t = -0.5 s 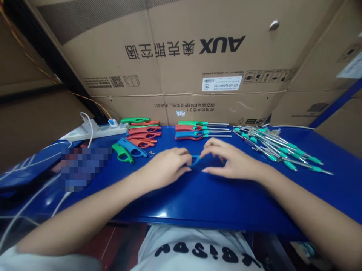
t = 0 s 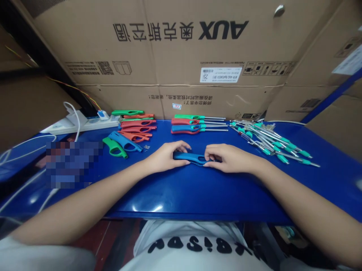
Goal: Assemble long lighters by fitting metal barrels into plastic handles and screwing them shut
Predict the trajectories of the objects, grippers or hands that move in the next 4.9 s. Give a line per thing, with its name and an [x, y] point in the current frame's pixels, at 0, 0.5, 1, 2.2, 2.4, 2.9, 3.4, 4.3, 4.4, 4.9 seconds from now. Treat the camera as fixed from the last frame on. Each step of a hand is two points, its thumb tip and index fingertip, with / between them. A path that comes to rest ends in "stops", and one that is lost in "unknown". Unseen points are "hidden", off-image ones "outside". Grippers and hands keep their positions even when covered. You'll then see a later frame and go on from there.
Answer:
blue plastic handle half: [191, 160] [199, 167] [201, 173] [198, 163] stops
blue plastic handle half: [190, 157] [194, 156] [195, 151] stops
metal barrel with green tip and wires: hidden hidden hidden [257, 120] [238, 127] [221, 140] [219, 152] [217, 156] [217, 156] [219, 153]
left hand: [189, 164]/[191, 151] [190, 161]/[191, 146] [196, 185]/[193, 171] [186, 164]/[185, 159] [186, 165]/[188, 152] [191, 154]/[191, 139] [187, 145]/[186, 147] [192, 149]/[191, 147] [193, 149]/[191, 148] [195, 151]/[191, 160]
right hand: [205, 165]/[209, 163] [212, 162]/[221, 164] [242, 132]/[245, 133] [254, 123]/[254, 122] [237, 129]/[236, 127] [219, 143]/[215, 140] [215, 153]/[216, 157] [214, 158]/[204, 156] [214, 158]/[204, 157] [211, 157]/[211, 157]

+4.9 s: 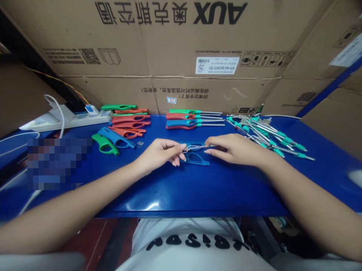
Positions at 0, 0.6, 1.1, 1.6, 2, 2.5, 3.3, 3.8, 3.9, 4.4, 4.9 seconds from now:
metal barrel with green tip and wires: [215, 148] [216, 140] [217, 145] [216, 160] [216, 164] [216, 160] stops
left hand: [191, 146]/[186, 156] [192, 154]/[192, 154] [188, 152]/[189, 147] [183, 155]/[187, 154] [183, 156]/[186, 155] [183, 157]/[186, 155] [184, 156]/[184, 155] [184, 156]/[185, 156] [184, 156]/[186, 157] [183, 161]/[185, 160] [183, 163]/[185, 160]
right hand: [208, 153]/[207, 152] [211, 141]/[207, 144] [212, 148]/[209, 148] [209, 165]/[210, 161] [217, 167]/[219, 165] [216, 161]/[212, 164] [221, 157]/[221, 164] [224, 157]/[223, 165] stops

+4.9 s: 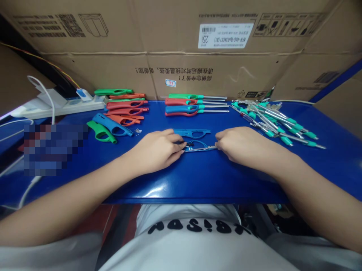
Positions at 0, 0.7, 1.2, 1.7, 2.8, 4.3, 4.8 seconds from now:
blue plastic handle half: [191, 147] [188, 150] [191, 147] [191, 150] [191, 151] [186, 157] [187, 156]
metal barrel with green tip and wires: [218, 147] [217, 151] [216, 149] [217, 151] [216, 146] [211, 148] [211, 148]
left hand: [183, 151]/[185, 149] [183, 156]/[191, 145] [187, 145]/[187, 145] [187, 147]/[189, 148] [184, 160]/[199, 149] [187, 161]/[192, 158] [187, 158]/[192, 158]
right hand: [229, 146]/[227, 154] [216, 154]/[217, 153] [211, 153]/[214, 153] [211, 153]/[219, 153] [207, 149]/[213, 146] [201, 155]/[200, 153] [201, 153]/[200, 153]

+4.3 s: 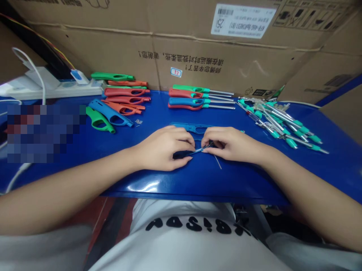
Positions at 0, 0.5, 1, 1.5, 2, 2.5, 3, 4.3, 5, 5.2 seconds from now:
blue plastic handle half: [189, 153] [190, 151] [190, 150] [191, 148] [191, 148] [195, 144] [194, 141] [193, 142] [190, 145] [190, 145]
metal barrel with green tip and wires: [216, 145] [215, 145] [215, 146] [216, 146] [217, 147] [227, 141] [230, 141] [228, 142] [223, 145] [223, 145]
small green plastic trigger: hidden hidden hidden hidden hidden hidden [261, 109] [223, 126] [201, 142] [200, 143]
left hand: [190, 157]/[195, 154] [189, 154]/[195, 154] [190, 155]/[196, 155] [189, 154]/[195, 156] [189, 154]/[194, 157] [188, 151]/[194, 153] [187, 147]/[193, 145] [192, 147]/[196, 138] [191, 150]/[193, 140] [192, 151]/[193, 141]
right hand: [205, 151]/[203, 150] [205, 150]/[203, 150] [207, 150]/[204, 151] [210, 151]/[205, 153] [211, 155]/[204, 154] [242, 115]/[241, 115] [262, 117]/[262, 114] [224, 131]/[231, 133] [211, 144]/[209, 147] [210, 144]/[208, 146]

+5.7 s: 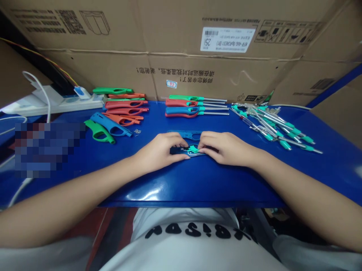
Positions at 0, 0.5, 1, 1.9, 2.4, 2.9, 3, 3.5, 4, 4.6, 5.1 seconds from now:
right hand: [201, 150]/[200, 153] [200, 152]/[201, 156] [200, 154]/[202, 156] [201, 154]/[201, 155] [202, 154]/[201, 157] [199, 155]/[199, 157] [198, 156]/[197, 153] [197, 160]/[192, 151] [197, 160]/[193, 152] [209, 155]/[205, 151] [217, 158]/[218, 160]

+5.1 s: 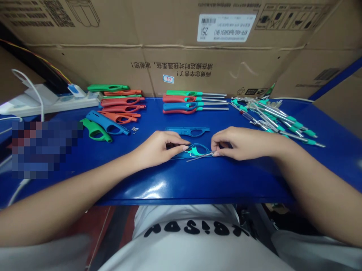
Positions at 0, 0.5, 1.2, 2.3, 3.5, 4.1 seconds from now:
blue plastic handle half: [189, 152] [188, 154] [190, 148] [183, 147] stops
metal barrel with green tip and wires: [220, 152] [220, 151] [227, 146] stops
small clear fuel tank: hidden hidden hidden [208, 120] [179, 134] [181, 137]
left hand: [190, 149]/[193, 146] [190, 149]/[193, 148] [184, 154]/[192, 140] [193, 149]/[192, 123] [190, 137]/[186, 136] [190, 142]/[183, 139]
right hand: [216, 155]/[217, 156] [215, 154]/[217, 153] [243, 113]/[236, 112] [213, 116]/[212, 114] [196, 155]/[192, 148] [192, 143]/[197, 141]

